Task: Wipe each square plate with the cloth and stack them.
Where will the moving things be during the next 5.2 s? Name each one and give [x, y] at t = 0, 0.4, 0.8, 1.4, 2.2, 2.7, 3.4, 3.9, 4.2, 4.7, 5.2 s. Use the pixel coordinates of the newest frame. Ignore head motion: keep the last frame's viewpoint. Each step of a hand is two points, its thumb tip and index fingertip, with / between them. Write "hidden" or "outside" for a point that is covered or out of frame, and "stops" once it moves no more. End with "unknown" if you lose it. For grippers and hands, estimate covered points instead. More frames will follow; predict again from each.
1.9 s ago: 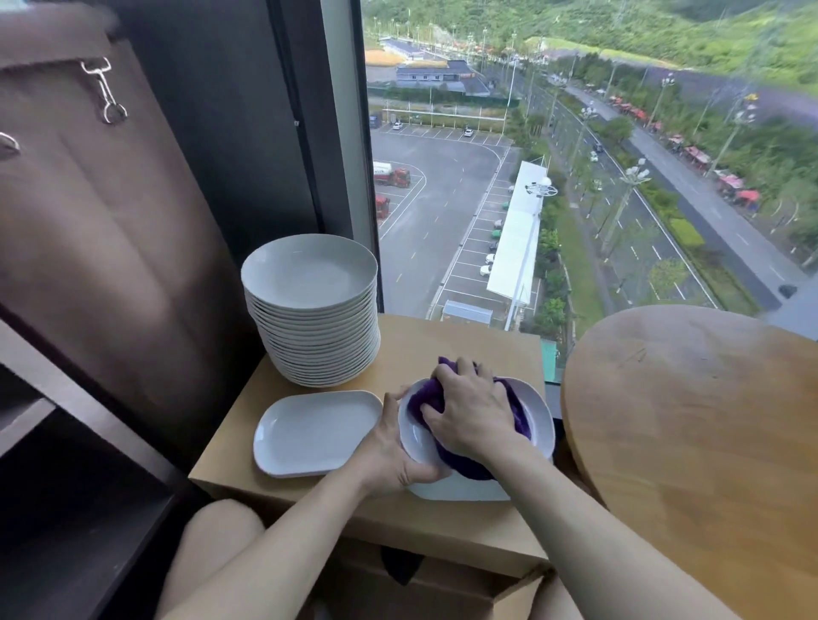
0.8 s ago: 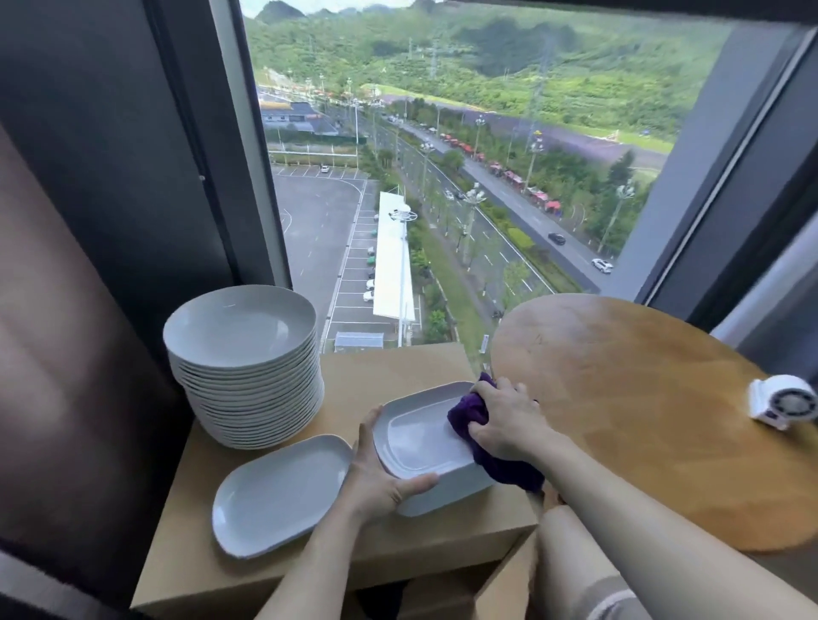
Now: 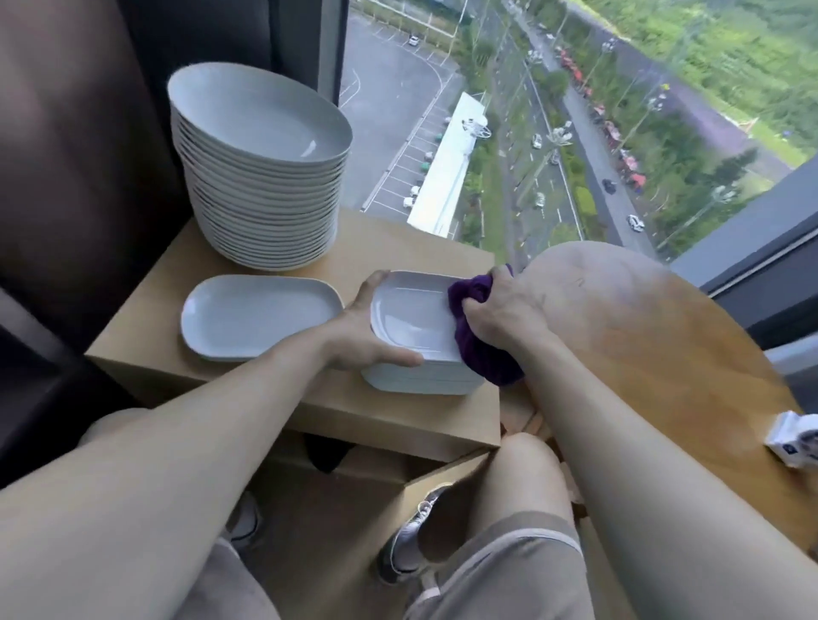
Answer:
purple cloth: [479, 327] [421, 310] [428, 333] [478, 305] [409, 317] [490, 315] [436, 310] [443, 309] [445, 306] [449, 303] [462, 314]
left hand: [416, 359]/[387, 271] [412, 357]/[378, 274] [416, 362]/[386, 271] [414, 364]/[389, 273] [407, 365]/[393, 278] [417, 364]/[392, 272] [409, 359]/[385, 271] [421, 361]/[395, 271] [413, 335]/[379, 270] [377, 323]/[362, 333] [369, 307]/[364, 309]
right hand: [469, 298]/[488, 288] [408, 288]/[418, 266] [410, 318]/[399, 295] [471, 296]/[474, 266] [404, 328]/[390, 296] [484, 315]/[465, 298] [420, 316]/[417, 286] [426, 324]/[425, 291] [421, 322]/[422, 290] [434, 317]/[430, 281] [451, 299]/[450, 272]

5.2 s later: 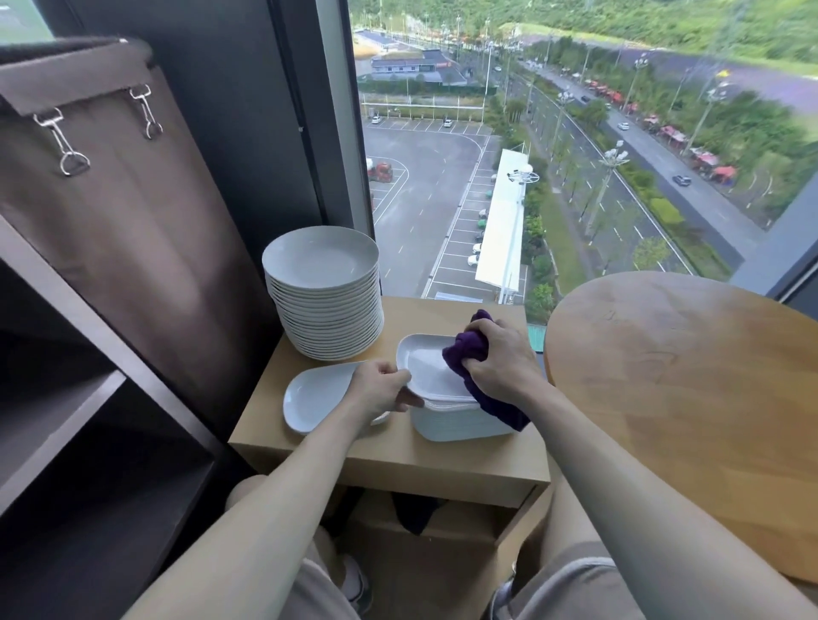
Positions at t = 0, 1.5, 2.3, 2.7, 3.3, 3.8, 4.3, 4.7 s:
purple cloth: [478, 368] [478, 377] [499, 376] [503, 368] [439, 377] [517, 375] [491, 348] [445, 367]
white rounded rectangular plate: [452, 368] [333, 394] stops
white rounded rectangular plate: hidden [461, 374] [461, 374] [466, 373] [474, 375] [466, 374] [465, 363] [474, 362]
left hand: [405, 375]/[399, 378] [291, 405]/[293, 403] [448, 420]/[408, 344] [453, 416]/[418, 345] [447, 422]/[424, 351] [454, 418]/[418, 347] [460, 405]/[417, 338] [452, 405]/[408, 341]
right hand: [466, 358]/[463, 337] [466, 371]/[471, 345] [486, 366]/[492, 342] [488, 356]/[497, 337] [430, 383]/[421, 357] [506, 372]/[501, 348] [479, 345]/[487, 327] [436, 370]/[434, 343]

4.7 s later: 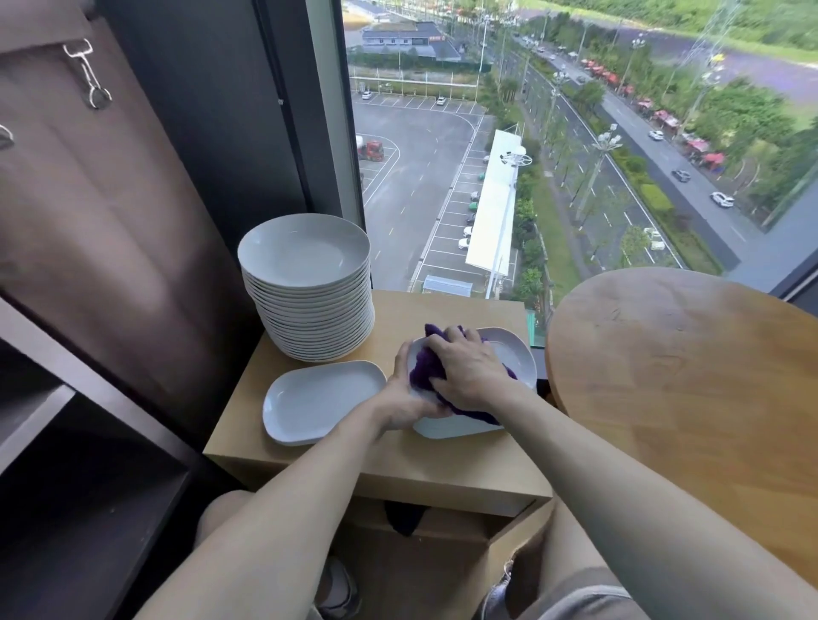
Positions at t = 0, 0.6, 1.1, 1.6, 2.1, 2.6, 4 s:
purple cloth: [442, 373] [505, 354] [437, 362] [481, 369] [491, 352] [457, 383] [501, 366]
left hand: [449, 416]/[401, 343] [448, 412]/[410, 337] stops
right hand: [432, 377]/[429, 346] [496, 353]/[500, 334] [424, 358]/[427, 332] [477, 385]/[466, 365] [476, 348]/[478, 323] [453, 396]/[437, 367] [496, 369]/[485, 353]

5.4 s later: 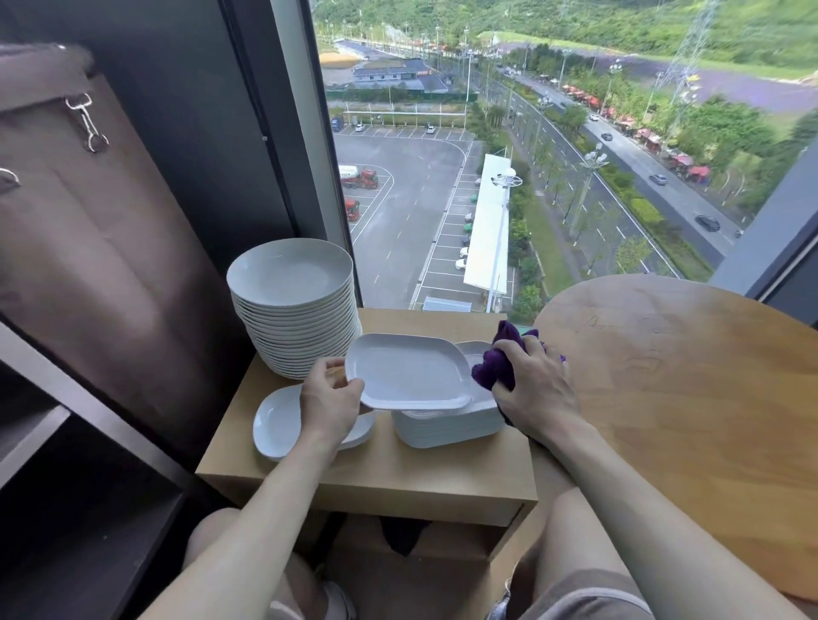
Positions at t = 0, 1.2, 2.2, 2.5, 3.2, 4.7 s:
purple cloth: [504, 366] [464, 387] [490, 376] [498, 360] [416, 389] [419, 387]
white rounded rectangular plate: [408, 372] [313, 415] stops
white rounded rectangular plate: [465, 381] [465, 381] [465, 381] [446, 382] [453, 379] [455, 379]
left hand: [356, 385]/[348, 365] [261, 435]/[256, 440] [431, 423]/[395, 355] [433, 424]/[398, 357] [427, 429]/[406, 362] [435, 428]/[405, 362]
right hand: [499, 385]/[496, 352] [453, 391]/[458, 360] [476, 370]/[490, 340] [481, 358]/[495, 326] [413, 396]/[396, 375] [423, 398]/[397, 391]

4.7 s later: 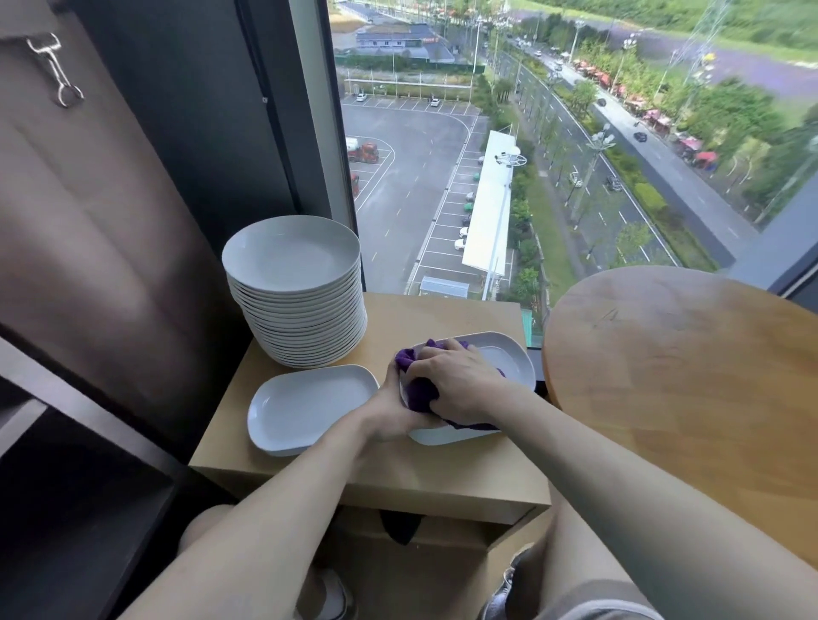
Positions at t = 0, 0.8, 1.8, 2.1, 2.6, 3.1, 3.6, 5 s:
purple cloth: [429, 384] [471, 349] [516, 372] [491, 348] [444, 383] [516, 377] [476, 356] [519, 380]
left hand: [445, 427]/[413, 354] [446, 421]/[402, 351] [444, 425]/[413, 351] [445, 424]/[408, 348] [445, 426]/[421, 350] [448, 427]/[412, 349] [444, 426]/[408, 350] [419, 394]/[392, 377]
right hand: [434, 395]/[406, 387] [446, 359]/[450, 333] [514, 376]/[498, 367] [470, 358]/[465, 333] [431, 402]/[418, 385] [515, 371]/[505, 354] [468, 353]/[462, 332] [512, 369]/[509, 344]

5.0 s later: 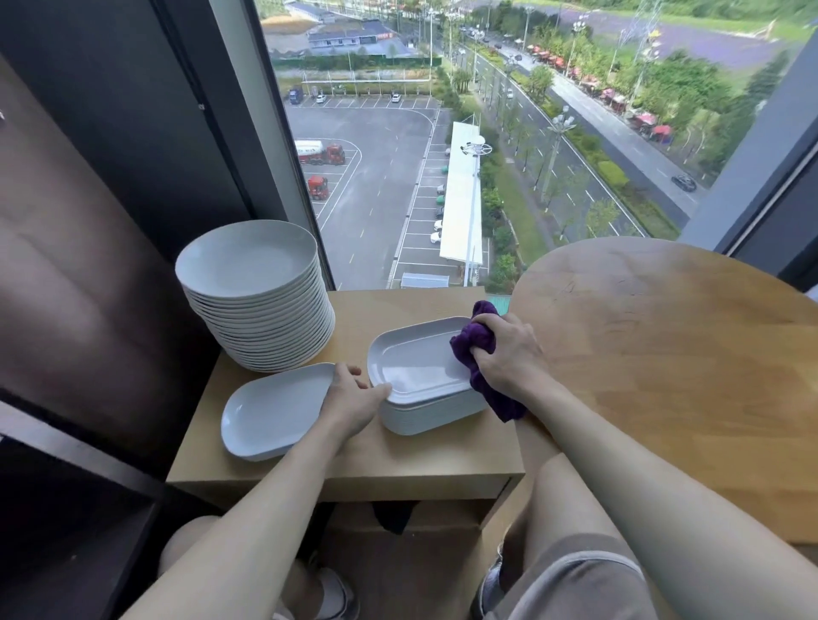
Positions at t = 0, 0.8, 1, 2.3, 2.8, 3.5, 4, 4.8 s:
purple cloth: [483, 358] [472, 362] [471, 367] [435, 375] [436, 378] [414, 389] [425, 346] [437, 392]
white rounded rectangular plate: [427, 359] [394, 366] [333, 368] [290, 408] stops
left hand: [388, 384]/[362, 370] [333, 394]/[319, 393] [276, 402]/[257, 411] [239, 417]/[223, 428] [420, 414]/[373, 341] [410, 415]/[381, 344] [423, 415]/[380, 344] [416, 414]/[375, 342]
right hand: [475, 349]/[471, 325] [464, 359]/[462, 336] [462, 362]/[461, 338] [422, 382]/[425, 348] [417, 379]/[415, 342] [406, 391]/[383, 366] [405, 347]/[405, 319] [421, 394]/[411, 363]

